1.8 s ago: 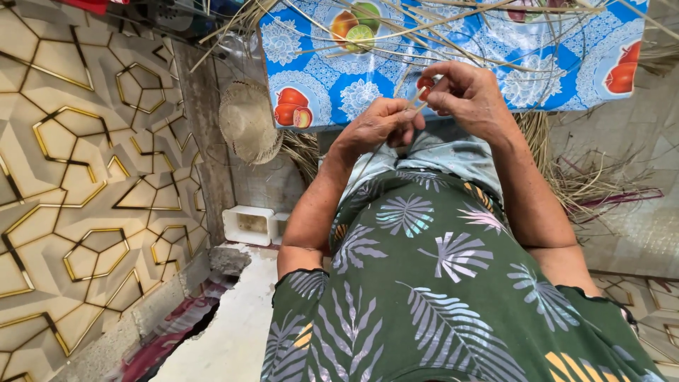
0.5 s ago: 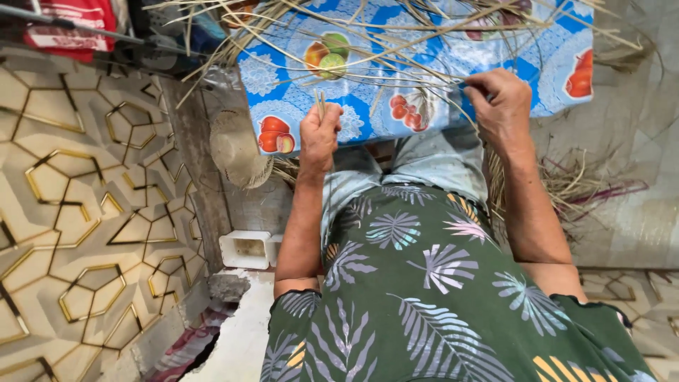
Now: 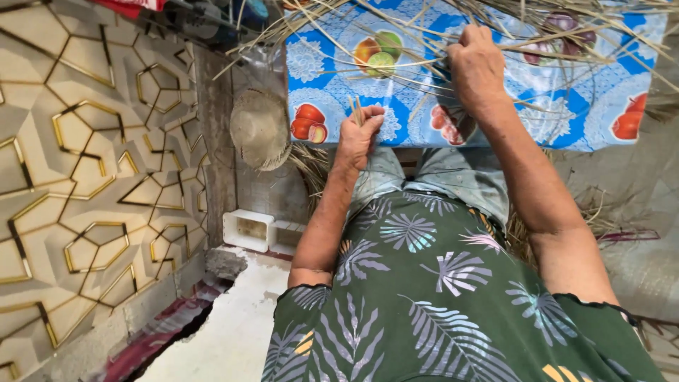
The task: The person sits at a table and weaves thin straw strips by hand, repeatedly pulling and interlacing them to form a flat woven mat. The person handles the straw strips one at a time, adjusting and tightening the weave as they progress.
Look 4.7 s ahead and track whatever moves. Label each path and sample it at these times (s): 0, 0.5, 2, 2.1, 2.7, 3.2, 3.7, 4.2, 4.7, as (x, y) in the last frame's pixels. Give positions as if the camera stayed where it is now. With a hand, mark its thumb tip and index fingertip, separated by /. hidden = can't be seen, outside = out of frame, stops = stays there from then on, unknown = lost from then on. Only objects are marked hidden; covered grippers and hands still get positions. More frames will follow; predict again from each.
bunch of thin straw strips: (358, 115) (381, 112) (345, 76) (343, 75) (320, 80) (356, 138) (333, 114) (401, 134) (388, 122)
left hand: (383, 117)/(382, 110) (405, 112)/(412, 105) (374, 61)/(367, 61) (373, 61)/(366, 60) (348, 65)/(345, 64) (377, 130)/(377, 138) (366, 98)/(344, 83) (405, 138)/(414, 143) (394, 126)/(404, 136)
right hand: (450, 56)/(459, 56) (437, 86)/(442, 92) (462, 221)/(456, 218) (466, 225)/(460, 220) (477, 186)/(472, 177) (423, 147)/(426, 138) (455, 146)/(456, 132) (451, 122)/(449, 116) (435, 172)/(442, 173)

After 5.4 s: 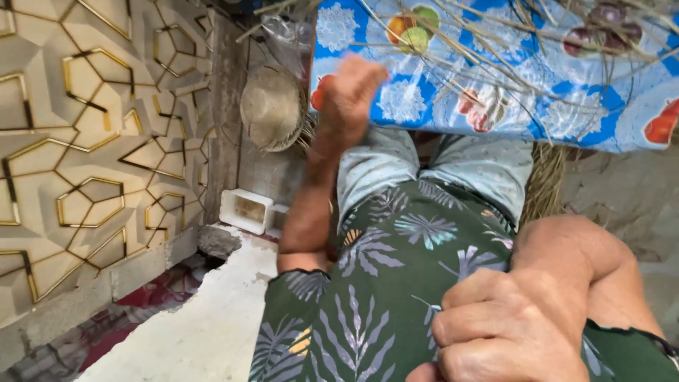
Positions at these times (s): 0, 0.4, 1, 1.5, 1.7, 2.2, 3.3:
bunch of thin straw strips: (355, 80) (402, 78) (453, 88) (378, 24) (323, 23) (282, 88) (417, 61)
left hand: (381, 72)/(388, 82) (429, 93)/(440, 81) (480, 90)/(477, 92) (381, 19)/(379, 17) (317, 18)/(323, 28) (239, 67)/(231, 68) (437, 47)/(434, 52)
right hand: (456, 353)/(412, 344) (462, 304)/(417, 300) (530, 126)/(528, 118) (514, 64)/(525, 68) (512, 64)/(525, 68) (517, 48)/(519, 42) (468, 63)/(473, 64)

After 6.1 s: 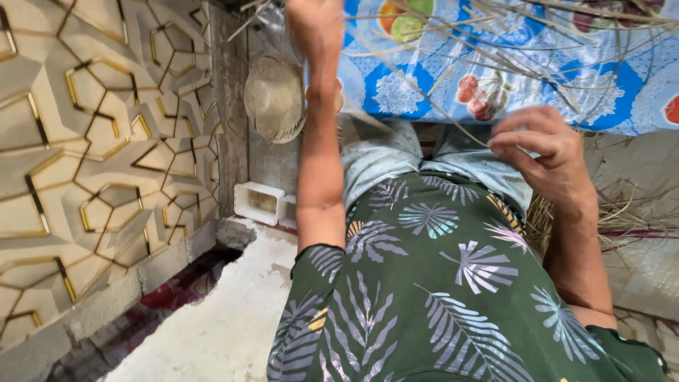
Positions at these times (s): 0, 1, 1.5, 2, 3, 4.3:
bunch of thin straw strips: (316, 27) (415, 115) (377, 131) (373, 135) (402, 132) (255, 127)
left hand: outside (429, 111)/(434, 98) (407, 132)/(404, 139) (399, 137)/(400, 145) (421, 125)/(415, 114) (260, 99)/(257, 102)
right hand: (490, 149)/(491, 147) (437, 98)/(444, 105) (460, 51)/(461, 54) (490, 63)/(466, 50) (455, 84)/(457, 92) (544, 74)/(540, 65)

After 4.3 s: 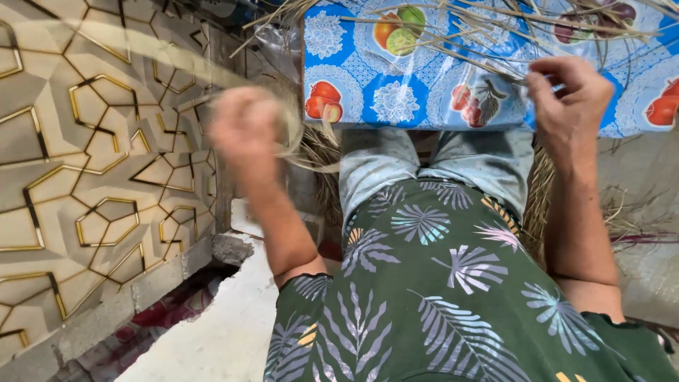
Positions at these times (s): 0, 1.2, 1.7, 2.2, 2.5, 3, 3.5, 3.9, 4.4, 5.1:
bunch of thin straw strips: (260, 127) (321, 133) (388, 117) (424, 120) (430, 120) outside (532, 45) (534, 57) (488, 69) (467, 84)
single thin straw strip: hidden hidden hidden hidden hidden (337, 100) (321, 90) (270, 100) (456, 87) hidden
left hand: (265, 101)/(262, 103) (325, 113)/(332, 116) (410, 121)/(399, 130) (443, 134)/(450, 124) (443, 131)/(451, 121) (338, 107)/(340, 113) (320, 105)/(319, 105) (280, 111)/(280, 112) (451, 97)/(452, 97) (469, 94)/(465, 86)
right hand: (530, 76)/(526, 68) (515, 57)/(507, 67) (478, 108)/(470, 104) (422, 132)/(424, 108) (430, 124)/(428, 114) outside (525, 50)/(531, 39) (547, 61)/(543, 50) (496, 83)/(494, 79) (470, 84)/(473, 83)

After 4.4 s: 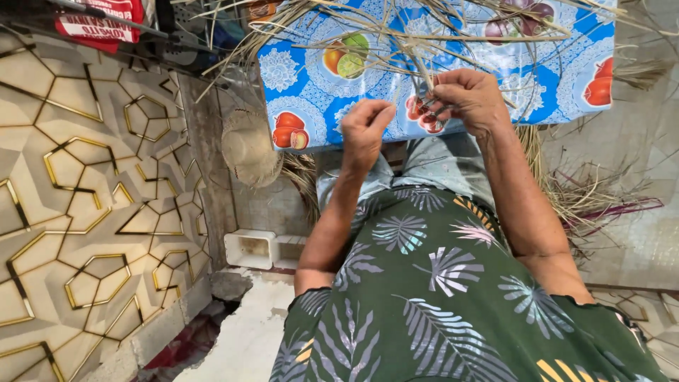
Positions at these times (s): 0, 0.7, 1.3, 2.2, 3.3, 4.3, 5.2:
bunch of thin straw strips: (424, 80) (408, 96) (400, 97) (387, 92) (382, 99) (387, 101) (379, 111)
left hand: (393, 110)/(394, 110) (411, 105)/(407, 98) (397, 102)/(395, 101) (383, 101)/(383, 98) (378, 103)/(379, 100) (376, 113)/(377, 114) (376, 112)/(374, 110)
right hand: (434, 91)/(431, 87) (411, 96)/(413, 94) (405, 99)/(406, 97) (384, 92)/(388, 89) (383, 99)/(390, 94) (404, 74)/(408, 74) (380, 113)/(384, 112)

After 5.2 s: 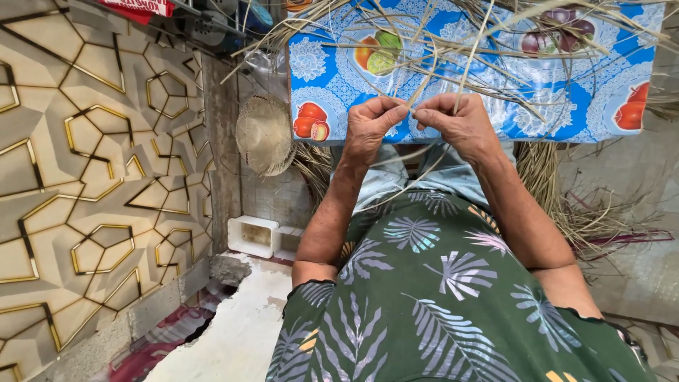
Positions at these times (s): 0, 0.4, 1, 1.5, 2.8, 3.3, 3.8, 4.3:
right hand: (413, 110)/(417, 109) (410, 116)/(413, 114) (415, 103)/(419, 100) (414, 113)/(419, 109) (432, 96)/(438, 89) (431, 106)/(411, 98) (562, 46)/(558, 53) (448, 83)/(447, 91)

